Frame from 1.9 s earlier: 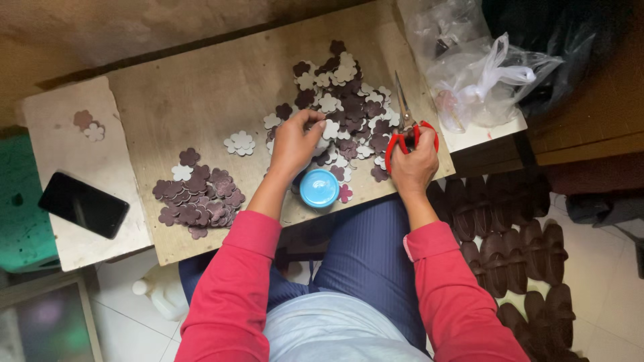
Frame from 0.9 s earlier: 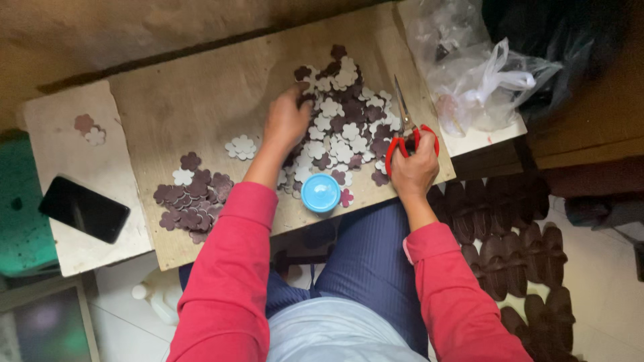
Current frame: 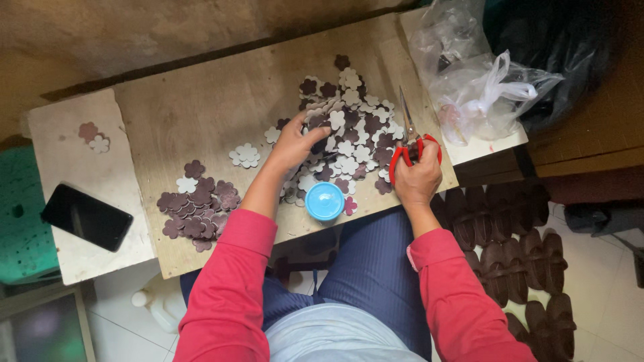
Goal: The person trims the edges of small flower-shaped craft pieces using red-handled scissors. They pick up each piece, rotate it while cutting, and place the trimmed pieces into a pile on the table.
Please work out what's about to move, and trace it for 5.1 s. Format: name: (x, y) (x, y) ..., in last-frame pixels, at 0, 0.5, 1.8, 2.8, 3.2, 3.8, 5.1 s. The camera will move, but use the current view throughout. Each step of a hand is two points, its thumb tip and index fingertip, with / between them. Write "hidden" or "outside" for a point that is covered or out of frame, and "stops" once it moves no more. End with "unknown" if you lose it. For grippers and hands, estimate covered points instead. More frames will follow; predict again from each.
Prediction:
red-handled scissors: (412, 138) (411, 136) (415, 155) (414, 149) stops
left hand: (334, 123)/(326, 104) (295, 101)/(319, 105) (381, 123)/(373, 74) (330, 97)/(334, 75) (327, 124)/(321, 106) (345, 132)/(339, 115) (353, 97)/(349, 71)

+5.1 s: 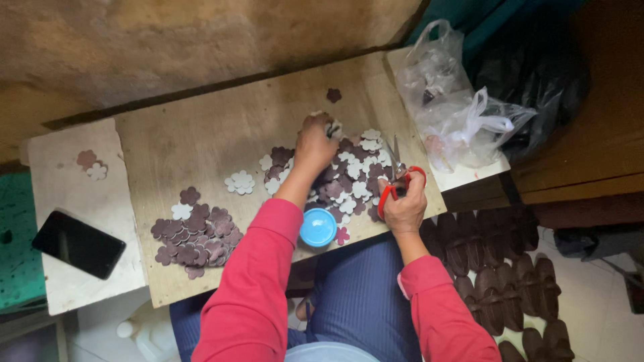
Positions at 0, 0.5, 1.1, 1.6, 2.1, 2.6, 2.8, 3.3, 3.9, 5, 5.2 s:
red-handled scissors: (399, 176) (399, 173) (400, 173) (406, 178) (414, 189) (415, 186) (414, 183) (412, 183) (412, 183) (418, 178) (419, 179)
bunch of brown and white flower cutouts: (338, 164) (334, 169) (335, 168) (338, 167) (333, 168) (328, 155) (317, 152) (321, 162) (329, 167) (333, 155) (336, 158)
left hand: (343, 126)/(339, 102) (324, 153)/(326, 138) (316, 161)/(307, 142) (322, 144)/(320, 130) (369, 192)/(390, 151) (334, 129)/(341, 108) (318, 117)/(320, 113) (306, 115)/(326, 115) (321, 125)/(326, 113) (335, 164)/(346, 137) (364, 151)/(367, 115)
right hand: (379, 178)/(404, 170) (380, 175)/(404, 169) (382, 176)/(405, 171) (388, 174)/(409, 169) (397, 178)/(417, 170) (397, 176)/(418, 167) stops

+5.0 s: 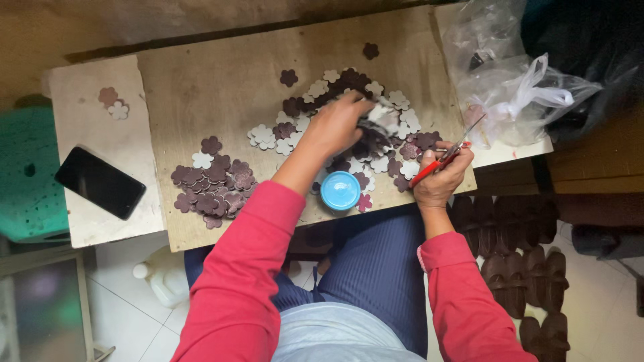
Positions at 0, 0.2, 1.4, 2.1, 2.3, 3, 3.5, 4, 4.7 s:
red-handled scissors: (447, 154) (448, 155) (448, 154) (446, 155) (445, 154) (449, 154) (447, 154) (452, 147) (428, 166)
left hand: (359, 131)/(376, 102) (393, 118)/(403, 79) (338, 146)/(333, 134) (330, 119)/(327, 101) (329, 123)/(329, 104) (336, 122)/(330, 108) (328, 129)/(331, 90) (288, 148)/(257, 113) (317, 205)/(288, 168)
right hand: (428, 147)/(449, 142) (427, 146)/(449, 141) (429, 147)/(451, 142) (427, 147)/(449, 143) (429, 146)/(450, 144) (430, 148)/(452, 143) (429, 146)/(452, 142) (431, 135)/(455, 126) (422, 168)/(408, 162)

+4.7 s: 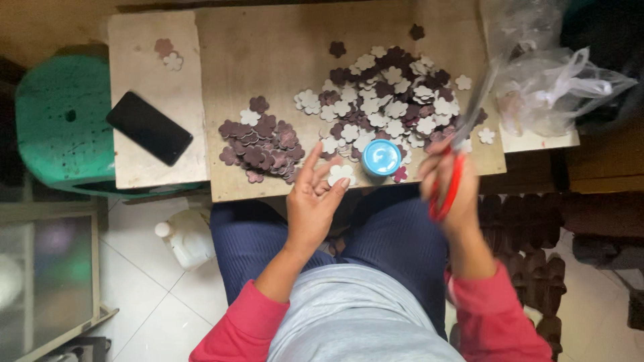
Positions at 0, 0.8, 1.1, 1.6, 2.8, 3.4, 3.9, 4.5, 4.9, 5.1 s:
red-handled scissors: (455, 156) (360, 239) (361, 241) (357, 234) (358, 237) (361, 243) (364, 243) (361, 240) (361, 245) (358, 245)
white flower cutout: (341, 176) (333, 207) (333, 208) (316, 204) (316, 207) (312, 211) (312, 211) (317, 205) (327, 206) (328, 206)
left hand: (344, 183)/(318, 145) (333, 208)/(324, 196) (334, 208)/(324, 196) (323, 205)/(308, 195) (324, 209)/(310, 196) (322, 215)/(312, 200) (321, 216)/(317, 197) (324, 209)/(317, 190) (334, 211)/(324, 192) (334, 209)/(326, 198)
right hand: (451, 157)/(435, 151) (348, 260)/(347, 237) (349, 262)/(353, 246) (340, 261)/(367, 231) (340, 263)/(372, 240) (345, 268)/(375, 245) (349, 268)/(379, 244) (346, 266)/(373, 234) (354, 264)/(352, 255) (352, 265)/(350, 254)

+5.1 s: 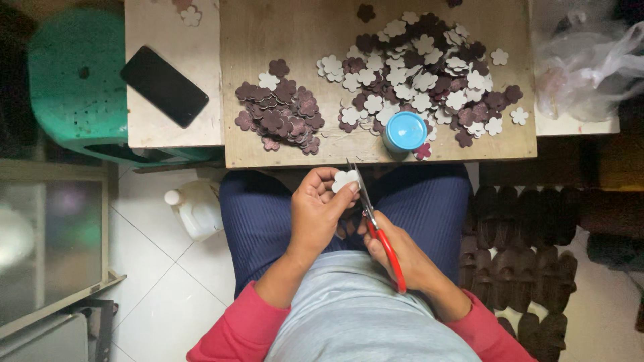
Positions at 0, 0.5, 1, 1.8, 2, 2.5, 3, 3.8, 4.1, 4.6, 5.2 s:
white flower cutout: (345, 182) (350, 185) (350, 185) (352, 186) (352, 186) (351, 184) (350, 182) (350, 181) (355, 185) (357, 189) (369, 198)
left hand: (352, 185)/(343, 173) (356, 189)/(346, 178) (357, 189)/(347, 178) (357, 190)/(350, 178) (357, 191)/(349, 178) (354, 192)/(348, 177) (350, 190)/(344, 173) (346, 185)/(340, 170) (350, 189)/(346, 175) (358, 192)/(354, 179) (368, 203)/(365, 186)
right hand: (367, 243)/(364, 232) (374, 241)/(364, 232) (371, 242)/(367, 232) (375, 245)/(367, 232) (375, 245)/(368, 234) (374, 247)/(371, 236) (374, 247)/(376, 238) (373, 251)/(368, 239) (370, 244)/(367, 235) (380, 245)/(366, 233) (383, 250)/(364, 219)

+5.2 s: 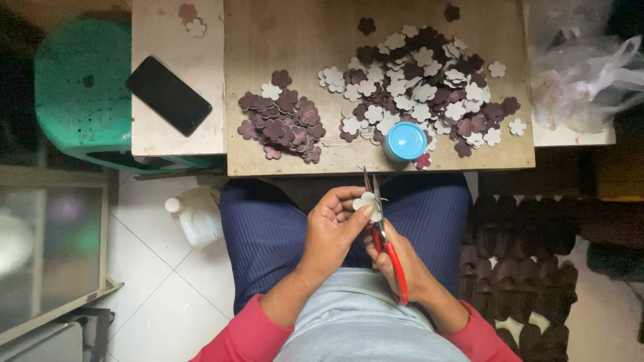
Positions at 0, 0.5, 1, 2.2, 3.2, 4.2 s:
white flower cutout: (367, 206) (368, 209) (367, 208) (361, 213) (350, 207) (355, 207)
left hand: (366, 211)/(363, 195) (367, 210)/(363, 200) (366, 211)/(362, 200) (362, 213)/(360, 199) (353, 204)/(345, 183) (362, 208)/(353, 183)
right hand: (382, 258)/(363, 227) (379, 259)/(364, 226) (378, 257)/(368, 234) (378, 261)/(364, 229) (373, 261)/(372, 249) (378, 258)/(363, 228)

